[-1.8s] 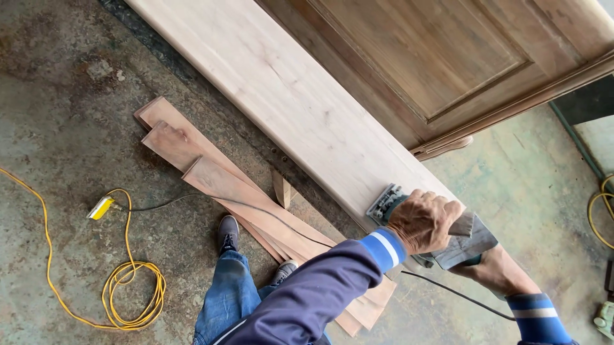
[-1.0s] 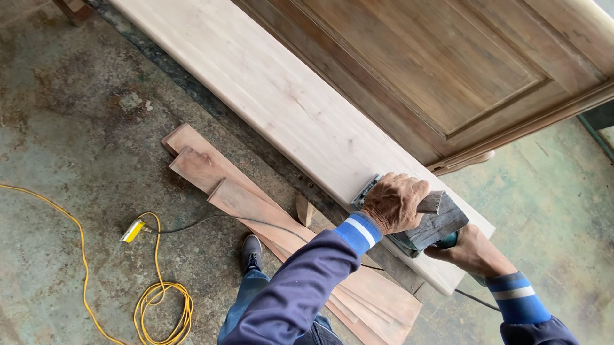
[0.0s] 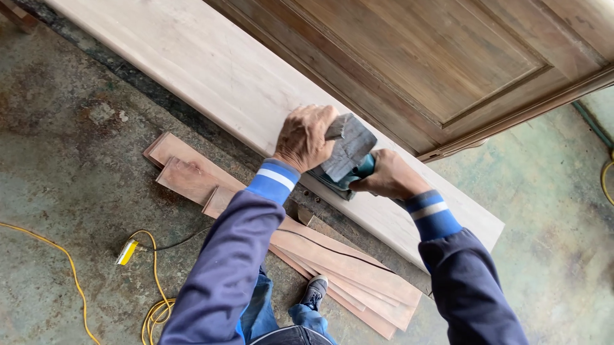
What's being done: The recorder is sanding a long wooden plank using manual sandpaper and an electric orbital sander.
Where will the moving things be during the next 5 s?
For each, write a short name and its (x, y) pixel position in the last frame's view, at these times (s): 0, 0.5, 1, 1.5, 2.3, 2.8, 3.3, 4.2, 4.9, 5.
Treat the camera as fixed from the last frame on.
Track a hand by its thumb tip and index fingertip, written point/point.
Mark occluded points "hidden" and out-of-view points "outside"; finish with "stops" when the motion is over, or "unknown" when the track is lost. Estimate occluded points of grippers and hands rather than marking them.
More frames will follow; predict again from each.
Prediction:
teal electric orbital sander: (338, 158) (406, 186) (491, 232) (514, 228) (422, 167) (367, 132) (318, 100) (439, 174) (505, 229) (501, 231)
left hand: (336, 131)/(331, 119) (402, 161)/(402, 147) (502, 207)/(501, 202) (525, 208)/(527, 201) (425, 142)/(421, 133) (358, 107)/(357, 92) (310, 70)/(306, 58) (442, 149)/(439, 136) (514, 210)/(520, 199) (510, 214)/(514, 203)
right hand: (353, 188)/(360, 178) (413, 213)/(417, 199) (496, 263)/(492, 229) (518, 257)/(518, 228) (436, 197)/(436, 172) (382, 161)/(385, 147) (336, 134)/(344, 126) (450, 205)/(452, 197) (510, 263)/(510, 239) (509, 267)/(508, 240)

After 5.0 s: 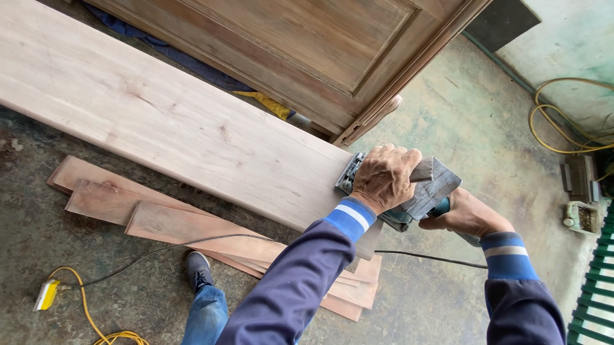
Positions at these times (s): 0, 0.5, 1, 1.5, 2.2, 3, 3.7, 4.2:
teal electric orbital sander: (410, 192) (379, 196) (293, 149) (185, 116) (331, 187) (402, 230) (283, 174) (137, 107)
left hand: (411, 174)/(412, 162) (376, 171)/(378, 163) (285, 118)/(277, 107) (172, 77)/(161, 67) (318, 165)/(316, 145) (397, 212)/(400, 205) (269, 145)/(266, 138) (119, 69)/(107, 59)
right hand: (423, 226)/(423, 199) (384, 225)/(393, 215) (305, 181)/(314, 175) (213, 153)/(224, 142) (342, 220)/(350, 208) (407, 263)/(409, 238) (296, 205)/(304, 201) (166, 147)/(176, 137)

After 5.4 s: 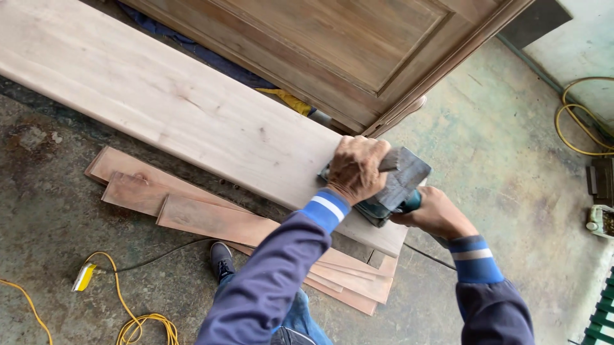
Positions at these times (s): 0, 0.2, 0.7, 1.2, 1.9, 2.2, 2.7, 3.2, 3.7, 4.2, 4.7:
teal electric orbital sander: (387, 186) (433, 204) (425, 197) (315, 139) (318, 119) (388, 148) (452, 189) (343, 150) (284, 131) (394, 200) (406, 246)
left hand: (384, 158)/(383, 150) (433, 180)/(433, 172) (425, 177)/(426, 167) (306, 114)/(299, 100) (310, 92)/(305, 77) (391, 124)/(385, 108) (457, 165)/(458, 155) (343, 124)/(334, 111) (274, 105)/(268, 94) (396, 178)/(395, 165) (407, 226)/(411, 215)
right hand: (394, 219)/(401, 212) (440, 234)/(448, 229) (429, 224)/(442, 224) (331, 171)/(338, 165) (330, 153)/(339, 147) (397, 181)/(406, 179) (456, 221)/(456, 202) (355, 184)/(364, 180) (302, 168)/(309, 157) (403, 236)/(409, 226) (405, 277)/(416, 268)

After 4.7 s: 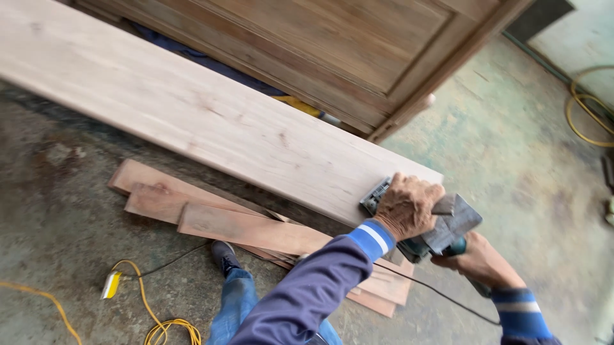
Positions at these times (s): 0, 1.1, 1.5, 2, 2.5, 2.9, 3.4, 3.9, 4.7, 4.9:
teal electric orbital sander: (432, 226) (168, 108) (172, 110) (317, 157) (340, 165) (203, 102) (198, 76) (348, 110) (208, 53) (133, 24)
left hand: (433, 205)/(436, 194) (144, 69)/(140, 72) (146, 75)/(141, 77) (304, 133)/(301, 122) (333, 139)/(327, 130) (184, 76)/(177, 60) (172, 42)/(162, 28) (336, 78)/(331, 68) (183, 15)/outside outside
right hand: (431, 257)/(442, 250) (193, 142)/(202, 132) (198, 146)/(205, 134) (330, 189)/(339, 186) (352, 194)/(364, 194) (220, 134)/(231, 131) (221, 112)/(231, 103) (360, 145)/(373, 142) (234, 90)/(247, 84) (163, 62)/(175, 55)

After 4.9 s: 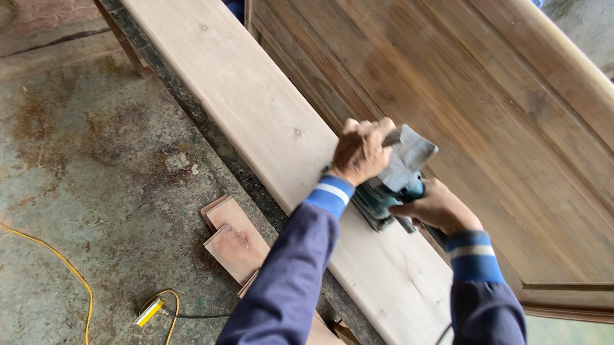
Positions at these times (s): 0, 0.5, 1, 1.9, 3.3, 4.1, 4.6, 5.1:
teal electric orbital sander: (390, 177) (348, 152) (418, 237) outside (360, 242) outside outside outside
left hand: (390, 144)/(389, 133) (349, 111)/(344, 103) (417, 203)/(419, 192) outside (351, 208)/(343, 212) outside outside outside
right hand: (393, 212)/(402, 207) (355, 190)/(363, 183) (421, 273)/(428, 268) outside (382, 288)/(385, 277) outside outside outside

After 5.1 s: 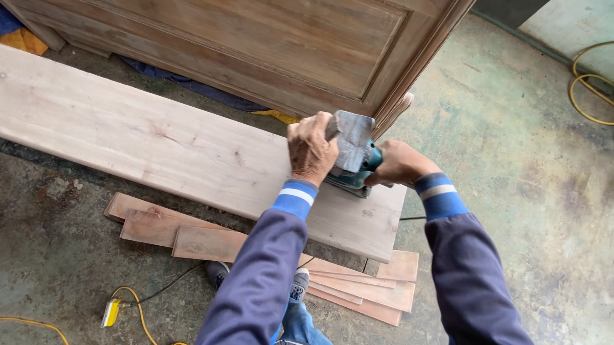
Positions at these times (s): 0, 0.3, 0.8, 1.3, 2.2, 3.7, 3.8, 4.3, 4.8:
teal electric orbital sander: (345, 153) (388, 173) (385, 182) (382, 186) (357, 183) (409, 215) (410, 217) (290, 187) (330, 208)
left hand: (335, 125)/(330, 120) (383, 153)/(379, 142) (377, 165)/(379, 152) (376, 170)/(374, 158) (347, 167)/(345, 157) (397, 202)/(394, 192) (403, 207)/(400, 195) (277, 164)/(272, 164) (313, 188)/(309, 184)
right hand: (370, 184)/(371, 171) (406, 206)/(411, 197) (406, 216)/(413, 205) (403, 220)/(412, 210) (381, 213)/(387, 198) (426, 244)/(432, 227) (427, 248)/(436, 232) (317, 215)/(323, 200) (355, 235)/(363, 224)

